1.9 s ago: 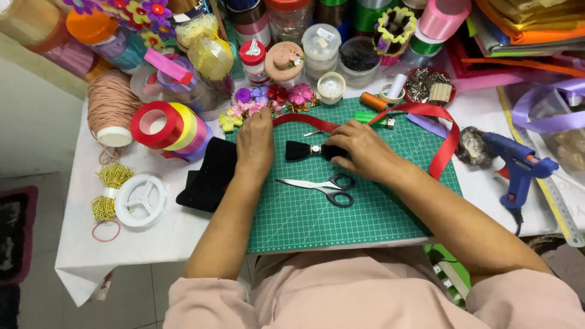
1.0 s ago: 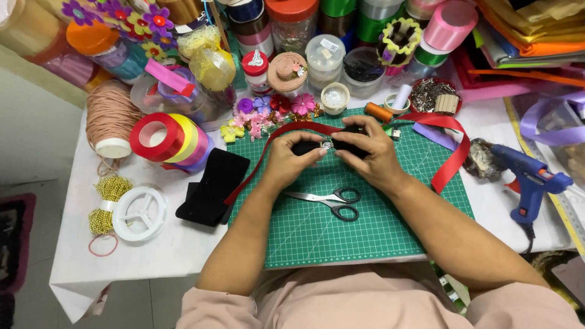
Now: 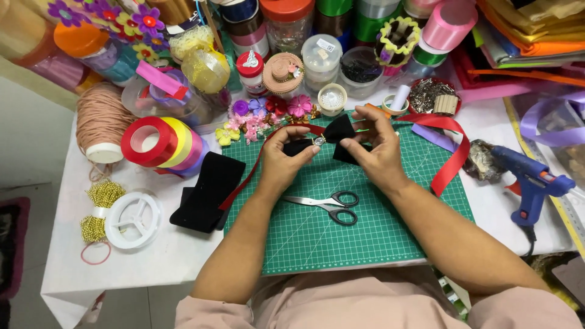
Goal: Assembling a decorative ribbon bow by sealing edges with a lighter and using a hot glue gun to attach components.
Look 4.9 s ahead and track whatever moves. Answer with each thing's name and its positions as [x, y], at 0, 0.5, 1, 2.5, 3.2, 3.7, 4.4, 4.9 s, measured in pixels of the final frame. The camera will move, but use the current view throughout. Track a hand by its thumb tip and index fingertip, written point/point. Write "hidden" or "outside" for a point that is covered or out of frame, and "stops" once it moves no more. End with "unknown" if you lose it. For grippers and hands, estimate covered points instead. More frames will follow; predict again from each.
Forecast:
black velvet bow with jewel center: [319, 140] [327, 135] [327, 136] [324, 153] [333, 165] stops
red satin ribbon strip: [420, 119] [420, 119] [420, 119] [402, 53] [362, 143] [420, 137] [276, 92] [205, 141]
left hand: [320, 147]/[308, 129] [309, 140]/[302, 122] [322, 149]/[308, 127] [328, 159]/[326, 148] [343, 156]/[331, 136] [407, 156]/[422, 103] [221, 145]/[229, 158] [191, 163]/[188, 137]
right hand: [343, 140]/[359, 108] [353, 132]/[354, 111] [357, 130]/[354, 112] [426, 86]/[428, 81] [392, 144]/[398, 155] [434, 131]/[459, 139] [369, 136]/[388, 99] [388, 102]/[392, 94]

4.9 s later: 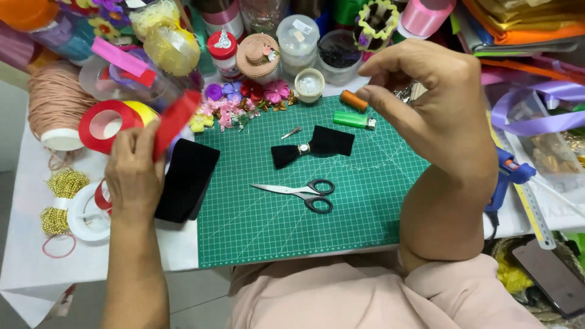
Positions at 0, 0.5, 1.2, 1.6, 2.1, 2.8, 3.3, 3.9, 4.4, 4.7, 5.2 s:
red satin ribbon strip: [174, 123] [230, 146] [216, 139] [216, 139] [224, 141] [168, 25] [140, 41] outside [316, 42] [261, 21] [257, 36]
green lighter: [353, 120] [346, 117] [327, 102] [330, 107] [352, 99] [316, 96] [322, 80] [351, 59] [383, 41] [370, 59] [361, 50]
left hand: [159, 147]/[154, 119] [199, 211]/[180, 150] [313, 101]/[315, 93] [327, 124]/[321, 110] [236, 193]/[227, 185] [167, 21]/[170, 12] [128, 36]/[132, 22] [227, 30]/[252, 0] [333, 100]/[327, 60] [276, 37]/[263, 5] [310, 66]/[293, 11]
right hand: [359, 85]/[364, 76] [362, 129]/[351, 115] [334, 102]/[329, 95] [326, 101]/[320, 81] [338, 92]/[334, 88] [296, 67]/[251, 75] [286, 97]/[266, 65] [310, 79]/[302, 38] [338, 38]/[348, 21] [340, 47]/[325, 47] [321, 57]/[326, 69]

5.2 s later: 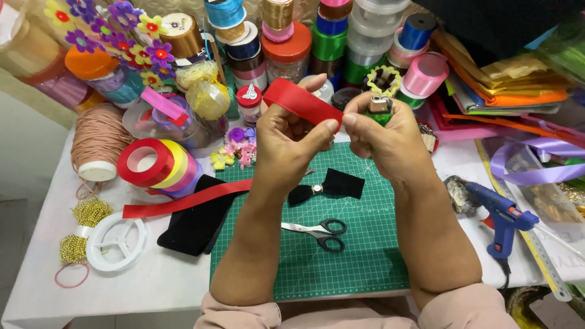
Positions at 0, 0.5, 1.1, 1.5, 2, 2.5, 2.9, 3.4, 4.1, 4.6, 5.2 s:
red satin ribbon strip: [297, 99] [270, 103] [281, 105] [278, 104] [281, 105] [288, 108] [285, 106] [276, 104] [292, 106] [309, 86] [339, 146]
green lighter: [379, 111] [342, 113] [345, 131] [338, 138] [336, 138] [345, 130] [342, 131] [333, 140] [365, 115] [508, 72] [398, 136]
left hand: [336, 122]/[323, 80] [306, 101]/[301, 86] [320, 105]/[310, 98] [318, 100]/[306, 95] [322, 102]/[310, 96] [332, 106]/[318, 98] [328, 104]/[315, 96] [318, 99]/[307, 97] [325, 107]/[315, 103] [139, 99]/[155, 73] [355, 188]/[363, 203]
right hand: [344, 115]/[348, 124] [336, 117]/[321, 106] [349, 108]/[337, 147] [335, 123]/[333, 155] [334, 122]/[329, 151] [350, 109]/[338, 147] [344, 113]/[336, 150] [328, 125]/[325, 155] [333, 116]/[332, 113] [498, 64]/[499, 73] [349, 142]/[337, 139]

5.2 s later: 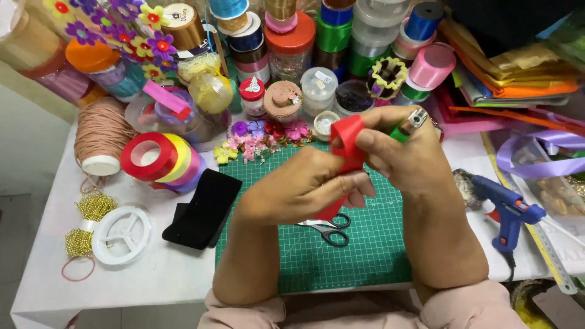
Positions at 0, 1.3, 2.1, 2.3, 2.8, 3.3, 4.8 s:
red satin ribbon strip: [348, 137] [354, 109] [298, 101] [298, 102] [270, 104] stops
green lighter: [407, 127] [428, 146] [413, 120] [414, 115] [359, 119] [346, 134] [347, 133]
left hand: [364, 180]/[370, 196] [359, 117]/[363, 92] [349, 114]/[341, 90] [351, 117]/[343, 90] [322, 102]/[303, 78] [321, 100]/[299, 78] [326, 101]/[308, 86]
right hand: [356, 133]/[344, 130] [379, 118]/[368, 128] [360, 128]/[360, 124] [363, 124]/[363, 119] [374, 96]/[337, 118] [350, 109]/[342, 153] [348, 107]/[342, 150]

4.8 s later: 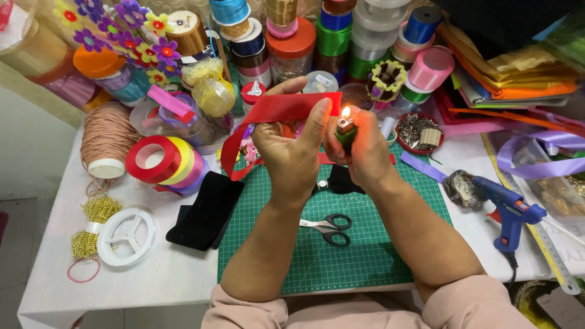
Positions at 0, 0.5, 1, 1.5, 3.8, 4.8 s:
red satin ribbon strip: [274, 107] [284, 109] [281, 109] [284, 109] [106, 160] [168, 237]
green lighter: [346, 134] [356, 127] [349, 132] [355, 128] [389, 80] [357, 99]
left hand: [324, 103]/[307, 89] [334, 106]/[316, 89] [331, 105]/[312, 87] [336, 106]/[327, 97] [101, 147]/[84, 180] [249, 192]/[249, 165]
right hand: [346, 108]/[341, 151] [358, 102]/[351, 143] [350, 109]/[345, 147] [357, 100]/[349, 142] [385, 88]/[383, 75] [344, 128]/[340, 125]

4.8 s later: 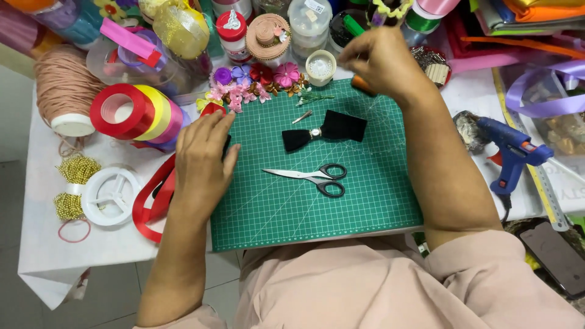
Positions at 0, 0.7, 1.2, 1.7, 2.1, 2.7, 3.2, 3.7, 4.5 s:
black velvet bow with jewel center: [315, 133] [320, 116] [322, 106] [304, 102] [302, 109] [316, 137] [307, 130] [321, 142] [333, 136]
red satin ribbon strip: [154, 196] [194, 107] [206, 121] stops
left hand: [236, 145]/[231, 114] [115, 186]/[112, 180] [222, 148]/[200, 123] [315, 108]/[311, 104] [322, 121]/[317, 117] [342, 146]/[325, 141] [335, 138]/[330, 122] [326, 144]/[353, 157] [338, 142]/[348, 138]
right hand: [340, 66]/[335, 62] [326, 129]/[327, 108] [325, 115]/[328, 98] [321, 116]/[328, 84] [330, 101]/[326, 97] [330, 61]/[332, 67] [333, 59]/[336, 64] [330, 81]/[333, 82] [355, 123]/[356, 124]

